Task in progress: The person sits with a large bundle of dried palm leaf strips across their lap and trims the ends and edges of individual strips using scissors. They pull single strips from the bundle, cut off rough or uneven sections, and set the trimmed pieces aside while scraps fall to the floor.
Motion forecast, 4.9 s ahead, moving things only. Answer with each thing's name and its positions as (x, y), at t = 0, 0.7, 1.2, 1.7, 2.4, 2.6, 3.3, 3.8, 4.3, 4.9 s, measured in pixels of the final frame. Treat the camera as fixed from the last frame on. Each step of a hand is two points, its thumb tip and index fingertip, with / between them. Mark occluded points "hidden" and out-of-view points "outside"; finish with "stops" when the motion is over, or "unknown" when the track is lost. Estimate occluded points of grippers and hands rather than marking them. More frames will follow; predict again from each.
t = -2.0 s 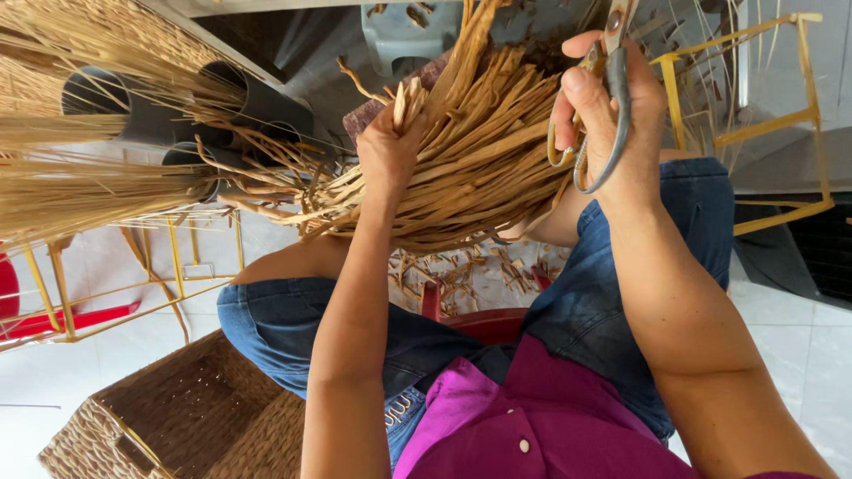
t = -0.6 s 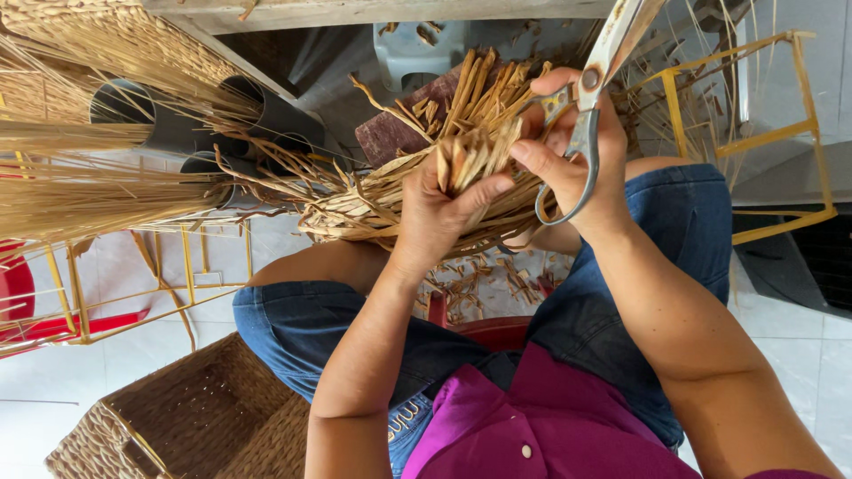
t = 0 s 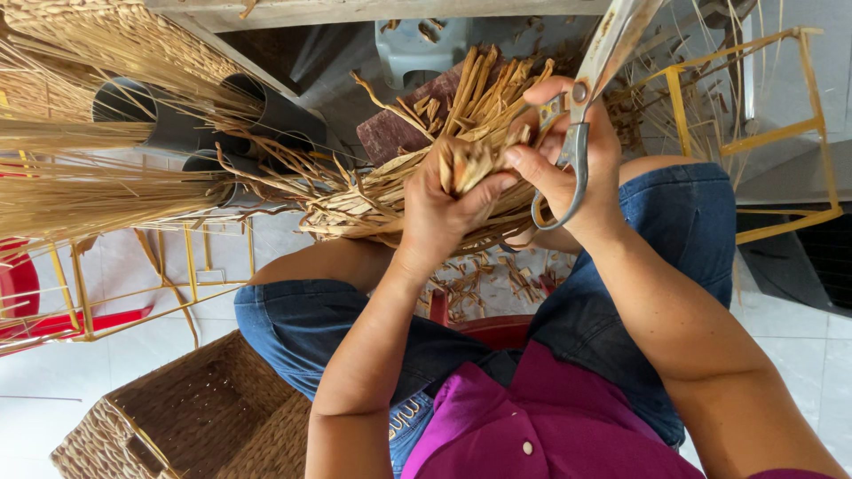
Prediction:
metal scissors with grey and yellow handles: (580, 94) (479, 143) (475, 144) (517, 113) (652, 56) (650, 54) (593, 77) (534, 128) (484, 147) (478, 151)
thick handful of dried leaf strips: (473, 166) (409, 155) (408, 153) (391, 159) (448, 147) (434, 141) (441, 162) (447, 165) (400, 164) (417, 164)
left hand: (508, 176)/(479, 158) (429, 138)/(428, 134) (435, 137)/(433, 139) (416, 140)/(420, 124) (468, 144)/(462, 126) (460, 133)/(446, 127) (469, 162)/(463, 153) (479, 159)/(483, 151) (426, 146)/(439, 152) (454, 153)/(454, 148)
right hand: (509, 153)/(539, 100) (458, 202)/(481, 132) (452, 192)/(479, 130) (487, 146)/(504, 125) (639, 70)/(616, 72) (625, 70)/(608, 71) (540, 103)/(557, 73) (485, 165)/(505, 124) (478, 203)/(486, 139) (465, 205)/(476, 153)

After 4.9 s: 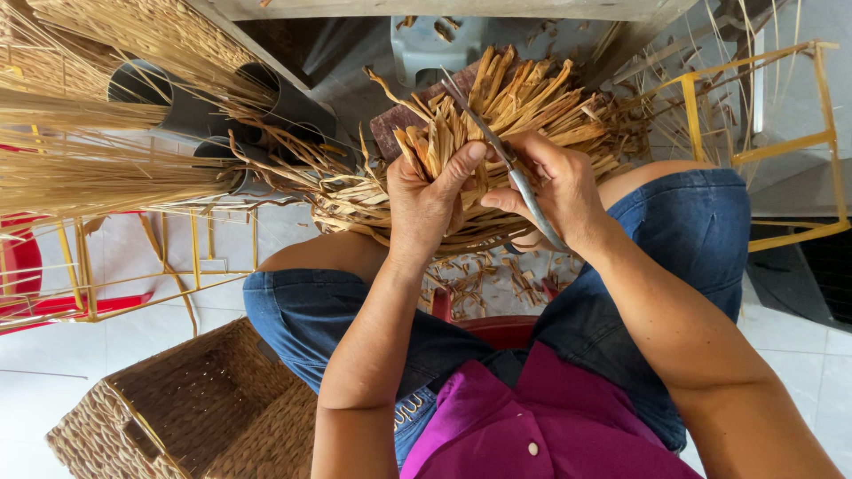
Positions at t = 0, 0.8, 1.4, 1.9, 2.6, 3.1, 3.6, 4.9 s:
metal scissors with grey and yellow handles: (498, 148) (678, 86) (705, 70) (640, 79) (577, 103) (509, 144) (502, 149) (667, 134)
thick handful of dried leaf strips: (437, 157) (464, 139) (450, 151) (483, 173) (461, 158) (443, 154) (442, 151) (526, 172)
left hand: (475, 148)/(475, 143) (487, 138)/(474, 122) (482, 160)/(476, 148) (518, 177)/(507, 145) (490, 157)/(492, 143) (470, 141)/(476, 130) (465, 138)/(468, 129) (552, 267)/(567, 220)
right hand: (482, 202)/(496, 150) (686, 94)/(655, 87) (624, 97)/(671, 52) (553, 141)/(589, 92) (514, 163)/(542, 107) (477, 201)/(504, 129) (480, 195)/(496, 155) (587, 162)/(623, 105)

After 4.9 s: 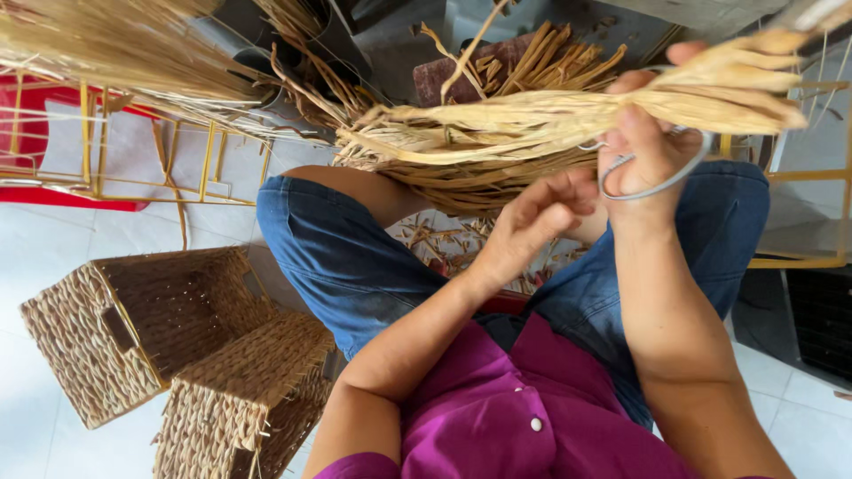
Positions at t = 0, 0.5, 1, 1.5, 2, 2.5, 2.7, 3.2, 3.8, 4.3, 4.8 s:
metal scissors with grey and yellow handles: (706, 100) (804, 265) (835, 279) (736, 328) (640, 309) (716, 253) (718, 275) (587, 256) (594, 245) (590, 255) (588, 250)
thick handful of dried leaf strips: (559, 120) (600, 167) (663, 136) (543, 230) (491, 217) (452, 252) (456, 268) (474, 271) (488, 275) (481, 270) (482, 271)
left hand: (565, 213)/(586, 179) (364, 93)/(387, 95) (488, 192)/(540, 200) (446, 72)/(465, 44) (400, 54)/(430, 19) (416, 111)/(459, 104) (437, 148)/(468, 143) (503, 216)/(531, 208) (491, 211)/(495, 235) (486, 201)/(512, 202) (490, 205)/(506, 206)
right hand: (622, 116)/(669, 67) (849, 234)/outside outside (676, 331)/(719, 301) (603, 344)/(608, 305) (662, 294)/(690, 247) (648, 296)/(693, 247) (552, 299)/(570, 250) (568, 295)/(599, 230) (571, 295)/(596, 240) (576, 297)/(603, 235)

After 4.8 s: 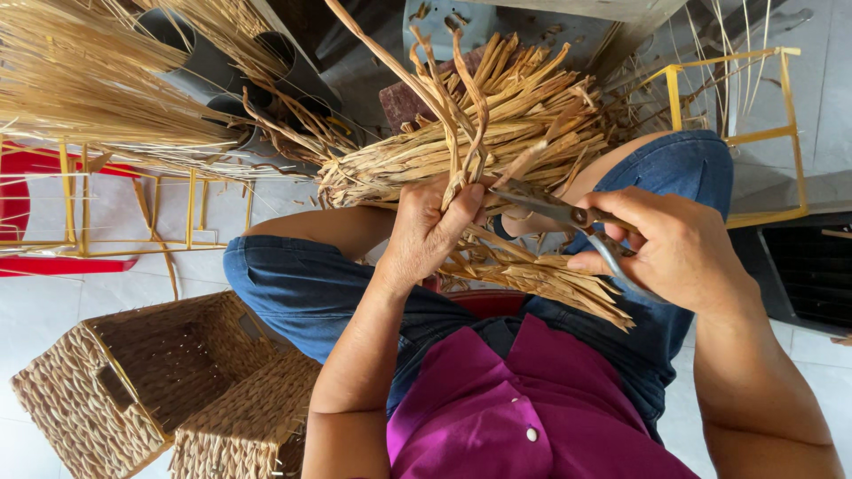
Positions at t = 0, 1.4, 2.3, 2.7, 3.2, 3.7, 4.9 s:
metal scissors with grey and yellow handles: (578, 217) (577, 214) (593, 194) (655, 161) (581, 223) (611, 185) (466, 190)
thick handful of dried leaf strips: (479, 253) (488, 255) (496, 256) (483, 253) (471, 253) (500, 263) (383, 171)
left hand: (477, 186)/(492, 187) (498, 202)/(514, 191) (474, 242)/(495, 242) (453, 225)/(475, 221) (434, 218)/(457, 212) (466, 263)/(487, 257) (86, 46)/(197, 43)
right hand: (574, 266)/(589, 201) (558, 261)/(574, 199) (587, 249)/(586, 178) (625, 208)/(623, 181) (573, 257)/(558, 221) (607, 225)/(582, 189) (459, 237)/(472, 179)

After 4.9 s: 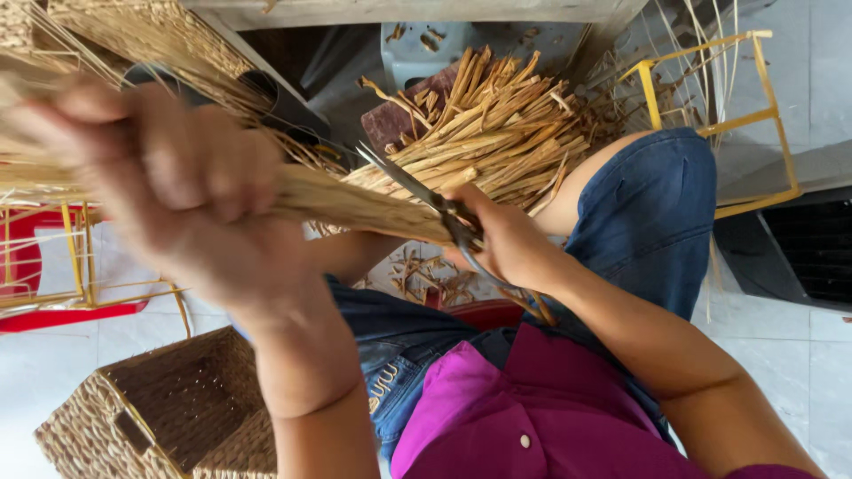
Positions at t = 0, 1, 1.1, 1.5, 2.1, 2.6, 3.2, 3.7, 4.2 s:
metal scissors with grey and yellow handles: (446, 209) (563, 109) (583, 92) (622, 58) (573, 26) (627, 0) outside outside (490, 65)
small bunch of dried leaf strips: hidden hidden hidden hidden (421, 68) (467, 79) (520, 64) (487, 53) (452, 59)
left hand: (42, 144)/(143, 127) (312, 37)/(302, 21) (403, 127)/(402, 120) (470, 173)/(461, 153) (406, 81)/(419, 75) (448, 91)/(458, 105) (520, 76)/(520, 53) (489, 67)/(496, 56) (454, 51)/(461, 53)

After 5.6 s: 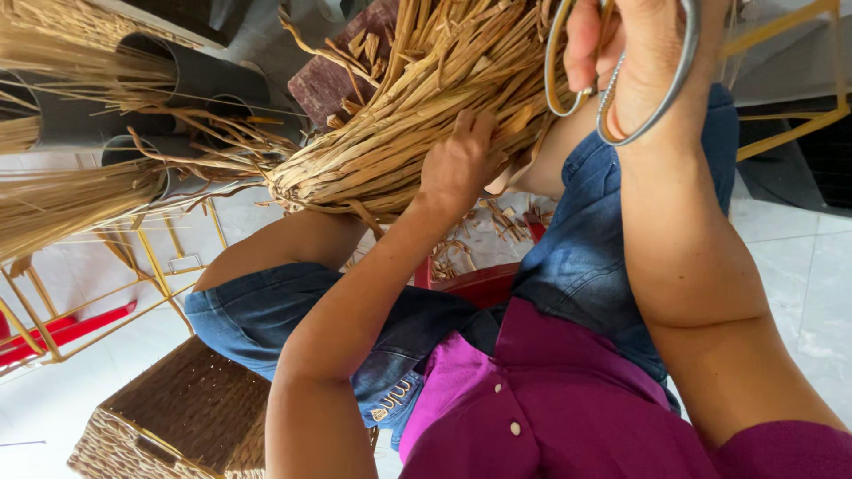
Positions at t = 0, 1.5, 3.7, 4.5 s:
metal scissors with grey and yellow handles: (626, 47) (438, 62) (645, 56) outside
small bunch of dried leaf strips: (466, 146) (379, 94) (465, 103) (432, 100)
left hand: (503, 152)/(487, 131) (386, 67)/(400, 47) (482, 117)/(463, 113) (457, 110)/(455, 95)
right hand: outside/(594, 31) (422, 149)/(436, 48) outside/(647, 27) (559, 3)/outside

